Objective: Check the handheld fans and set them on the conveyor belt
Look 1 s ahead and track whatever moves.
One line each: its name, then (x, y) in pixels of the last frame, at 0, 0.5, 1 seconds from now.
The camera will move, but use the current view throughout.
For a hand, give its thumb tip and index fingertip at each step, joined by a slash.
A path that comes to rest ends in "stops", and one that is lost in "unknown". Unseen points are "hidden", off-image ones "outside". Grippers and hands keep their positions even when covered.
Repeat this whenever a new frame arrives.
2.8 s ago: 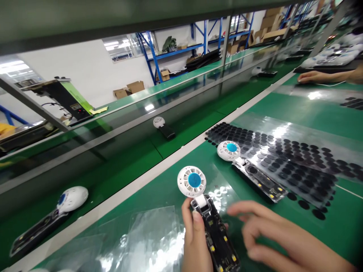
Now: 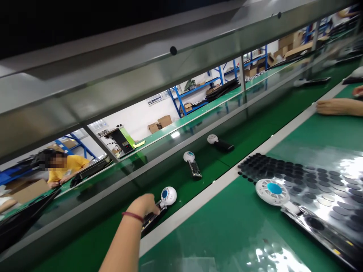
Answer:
white and black handheld fan: (159, 209) (211, 204) (269, 256)
left hand: (161, 196)/(160, 195) (201, 198)/(202, 209) outside/(243, 243)

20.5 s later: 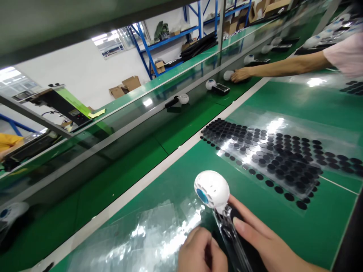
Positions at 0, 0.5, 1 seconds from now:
white and black handheld fan: (225, 219) (235, 199) (255, 192)
right hand: (234, 212)/(219, 192) (240, 217)/(225, 200) (270, 183)/(262, 173)

